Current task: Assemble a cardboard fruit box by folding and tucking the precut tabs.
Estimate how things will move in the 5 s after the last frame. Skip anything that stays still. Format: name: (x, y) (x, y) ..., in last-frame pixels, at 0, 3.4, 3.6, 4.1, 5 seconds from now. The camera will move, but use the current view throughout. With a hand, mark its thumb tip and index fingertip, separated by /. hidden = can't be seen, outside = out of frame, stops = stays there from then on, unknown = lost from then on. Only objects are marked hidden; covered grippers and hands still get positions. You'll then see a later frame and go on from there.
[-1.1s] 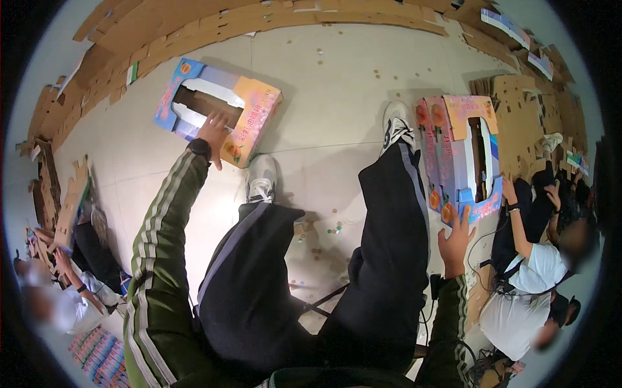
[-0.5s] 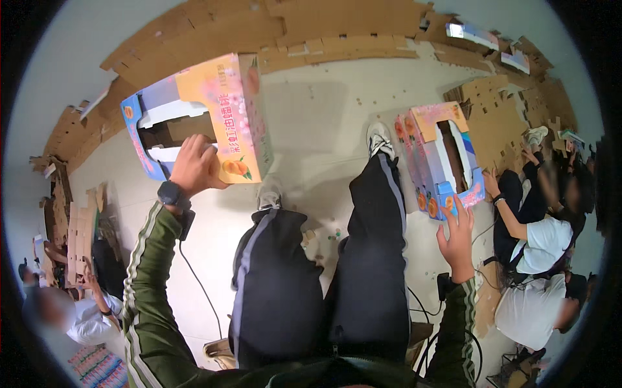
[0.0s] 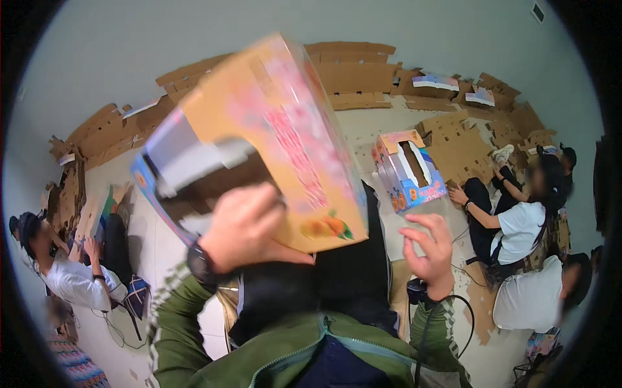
colorful peach-print cardboard box: (253, 160) (311, 259) (314, 251) (311, 273) (291, 277)
left hand: (306, 256)/(282, 212) (347, 326)/(362, 318) (355, 317)/(361, 315) (292, 316)/(288, 288) (263, 336)/(267, 326)
right hand: (408, 240)/(406, 230) (341, 345)/(337, 345) (352, 319)/(349, 319) (334, 327)/(356, 298) (342, 330)/(343, 319)

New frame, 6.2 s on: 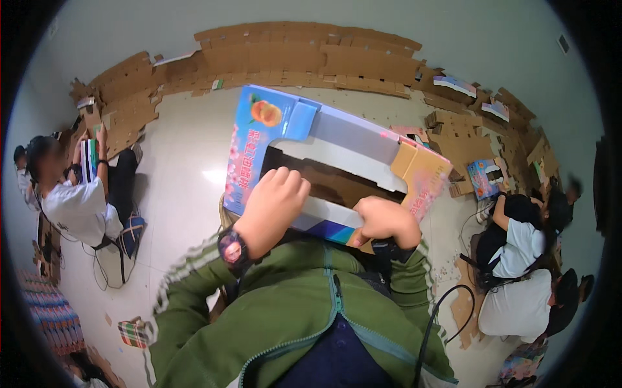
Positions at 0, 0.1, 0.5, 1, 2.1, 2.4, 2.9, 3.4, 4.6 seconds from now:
colorful peach-print cardboard box: (330, 170) (332, 166) (335, 165) (342, 170) (342, 171) (337, 178) (333, 180) (334, 180) (348, 165)
left hand: (288, 204)/(298, 191) (290, 196)/(298, 178) (294, 129)/(310, 128) (285, 123)/(316, 117) (280, 122)/(314, 121) (275, 139)/(309, 140) (256, 153)/(297, 160) (260, 161)/(291, 158) (269, 130)/(292, 120)

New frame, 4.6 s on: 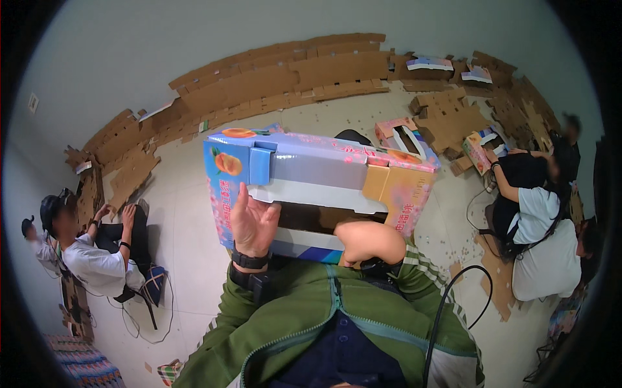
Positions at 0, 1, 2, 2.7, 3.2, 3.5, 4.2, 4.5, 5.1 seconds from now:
colorful peach-print cardboard box: (319, 194) (312, 185) (302, 195) (308, 194) (303, 199) (308, 199) (294, 210) (303, 210) (307, 205)
left hand: (235, 184)/(254, 168) (193, 216)/(235, 166) (197, 245)/(228, 192) (217, 212)/(244, 180) (225, 205)/(247, 177) (225, 202)/(251, 176) (241, 212)/(269, 181) (320, 242)/(344, 204) (348, 219)/(354, 197)
right hand: (348, 264)/(355, 249) (347, 254)/(344, 247) (349, 231)/(336, 225) (282, 288)/(275, 272) (242, 198)/(254, 172) (244, 194)/(255, 174) (377, 199)/(384, 175) (374, 194)/(378, 174) (377, 180)/(382, 177)

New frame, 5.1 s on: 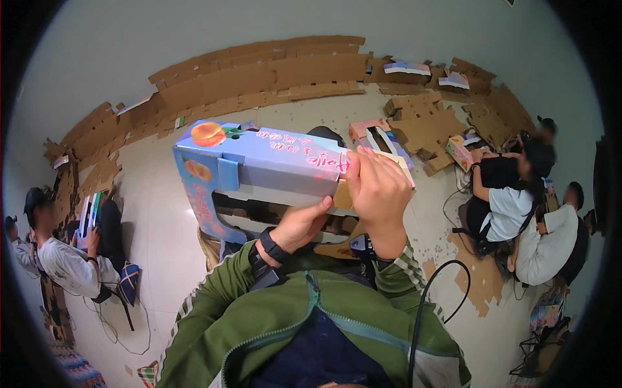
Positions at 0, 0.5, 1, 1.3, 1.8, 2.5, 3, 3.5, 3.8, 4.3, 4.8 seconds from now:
colorful peach-print cardboard box: (287, 184) (301, 175) (303, 174) (330, 177) (377, 136) (392, 130) (389, 149) (372, 135) (355, 115) (391, 141) (391, 141)
colorful peach-print cardboard box: (209, 144) (209, 144) (209, 144) (209, 144) (209, 144) (236, 132) (236, 141) (234, 136) (234, 97) (239, 108) (273, 185)
left hand: (326, 199)/(331, 180) (300, 235)/(304, 227) (225, 180)/(237, 178) (297, 200)/(289, 182) (276, 137)/(279, 127) (233, 166)/(230, 147) (244, 173)/(237, 153) (245, 163)/(234, 149) (244, 142)/(243, 118) (308, 164)/(309, 148) (317, 209)/(323, 187)
right hand: (354, 159)/(359, 156) (371, 155)/(378, 142) (335, 211)/(333, 204) (335, 157)/(331, 167) (399, 115)/(394, 120) (393, 140)/(396, 143) (393, 157)/(398, 158) (376, 145)/(375, 135) (365, 125)/(363, 116) (274, 203)/(270, 189) (278, 250)/(269, 241)

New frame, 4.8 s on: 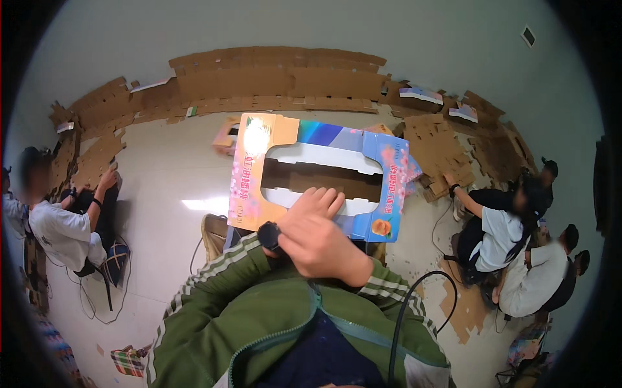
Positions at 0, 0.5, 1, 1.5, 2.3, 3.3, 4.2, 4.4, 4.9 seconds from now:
colorful peach-print cardboard box: (319, 178) (312, 175) (315, 178) (318, 194) (320, 187) (315, 202) (319, 181) (320, 176) (346, 144)
left hand: (329, 214)/(338, 195) (325, 239)/(330, 185) (290, 242)/(293, 189) (287, 257)/(292, 225) (300, 239)/(309, 224) (286, 235)/(291, 225) (279, 216)/(298, 199) (267, 206)/(283, 181) (251, 169)/(241, 129)
right hand: (293, 248)/(286, 237) (344, 210)/(353, 192) (339, 204)/(350, 190) (334, 240)/(354, 235) (247, 248)/(244, 219) (336, 268)/(334, 248) (351, 215)/(360, 193) (350, 228)/(357, 189) (364, 199)/(375, 157)

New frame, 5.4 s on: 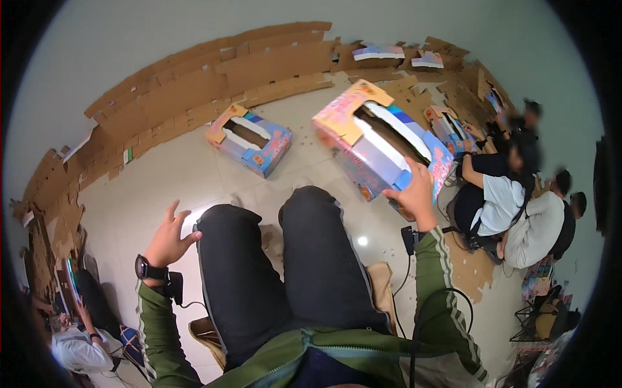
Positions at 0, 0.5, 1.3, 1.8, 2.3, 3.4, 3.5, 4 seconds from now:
colorful peach-print cardboard box: (249, 139) (249, 139) (255, 132) (243, 162) (224, 161) (336, 355) (329, 345) (327, 335)
left hand: (197, 238)/(185, 212) (204, 212)/(195, 205) (253, 178)/(254, 152) (240, 205)/(243, 187) (235, 208)/(235, 191) (336, 330)/(341, 317) (318, 333)/(314, 313) (263, 360)/(245, 342)
right hand: (386, 194)/(408, 160) (376, 168)/(395, 149) (367, 191)/(374, 179) (373, 214)/(375, 202) (386, 222)/(388, 211) (324, 354)/(332, 344) (322, 347)/(329, 326) (326, 353)/(324, 316)

